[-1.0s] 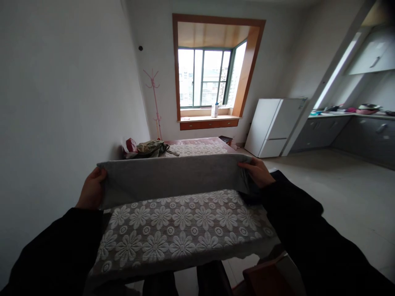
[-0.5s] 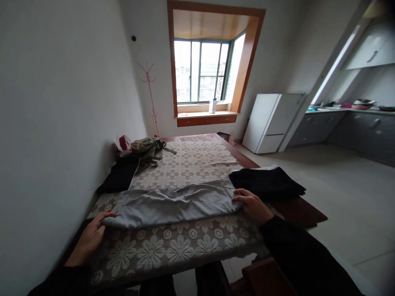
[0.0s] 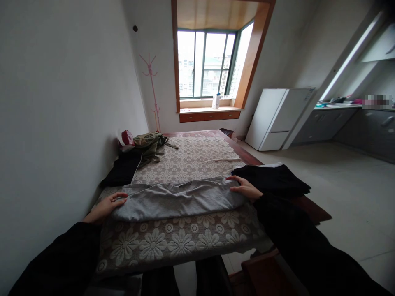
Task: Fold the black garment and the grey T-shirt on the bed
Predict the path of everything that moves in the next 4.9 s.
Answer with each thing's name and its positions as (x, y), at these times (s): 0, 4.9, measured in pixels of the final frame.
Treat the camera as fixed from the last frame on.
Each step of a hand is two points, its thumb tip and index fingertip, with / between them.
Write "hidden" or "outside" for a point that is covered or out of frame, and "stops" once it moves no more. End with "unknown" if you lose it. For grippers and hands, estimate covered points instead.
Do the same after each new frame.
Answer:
grey T-shirt: (178, 200) (185, 243)
left hand: (130, 200)/(127, 198) (183, 214)/(186, 202)

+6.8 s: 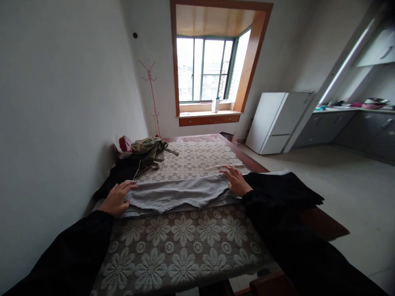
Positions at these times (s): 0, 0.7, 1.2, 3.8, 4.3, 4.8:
grey T-shirt: (178, 196) (180, 196) (178, 193) (192, 252) (187, 238) (183, 228)
left hand: (129, 200)/(138, 189) (141, 168)/(142, 169) (142, 164)/(142, 165) unknown
right hand: (231, 185)/(220, 174) (218, 166)/(217, 168) (213, 166)/(211, 166) outside unknown

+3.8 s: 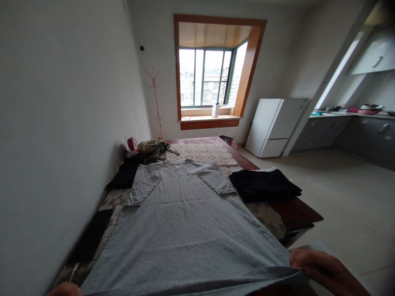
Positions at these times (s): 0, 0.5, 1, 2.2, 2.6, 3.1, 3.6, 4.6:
grey T-shirt: (188, 226) (185, 218) (182, 212) (187, 197) (185, 200) (187, 200) stops

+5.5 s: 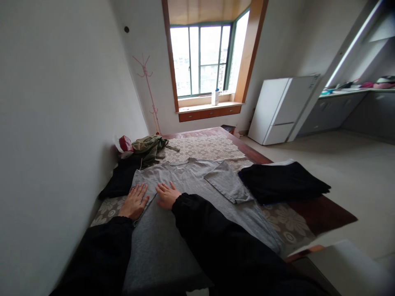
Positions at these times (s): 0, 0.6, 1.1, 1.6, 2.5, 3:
grey T-shirt: (199, 199) (189, 218) (192, 216) (185, 214) stops
left hand: (147, 197)/(147, 187) (147, 197)/(147, 187) (150, 191)/(151, 184) (152, 190)/(149, 181) (159, 182)/(148, 174) (159, 182)/(145, 174)
right hand: (157, 202)/(155, 189) (247, 204)/(239, 205) (239, 198)/(235, 200) (205, 173)/(214, 163) stops

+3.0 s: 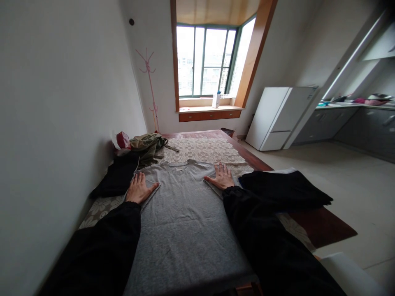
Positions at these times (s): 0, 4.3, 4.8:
grey T-shirt: (183, 219) hidden (185, 247)

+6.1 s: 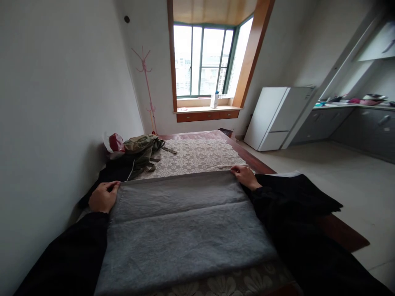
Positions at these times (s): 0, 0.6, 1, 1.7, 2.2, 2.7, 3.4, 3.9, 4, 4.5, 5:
left hand: (118, 183)/(117, 182) (115, 181)/(114, 179) (116, 182)/(116, 182) (116, 182)/(116, 181) (117, 182)/(116, 182) (116, 182)/(115, 181) (116, 182)/(116, 182) (117, 182)/(116, 182) (116, 182)/(116, 182) (119, 183)/(117, 183) (166, 195)/(166, 185)
right hand: (232, 170)/(230, 169) (232, 170)/(231, 171) (233, 170)/(231, 171) (232, 170)/(231, 173) (231, 171)/(230, 172) (233, 170)/(231, 171) (233, 171)/(230, 171) (233, 171)/(230, 171) (233, 171)/(230, 171) (232, 172)/(229, 169) (196, 189)/(192, 179)

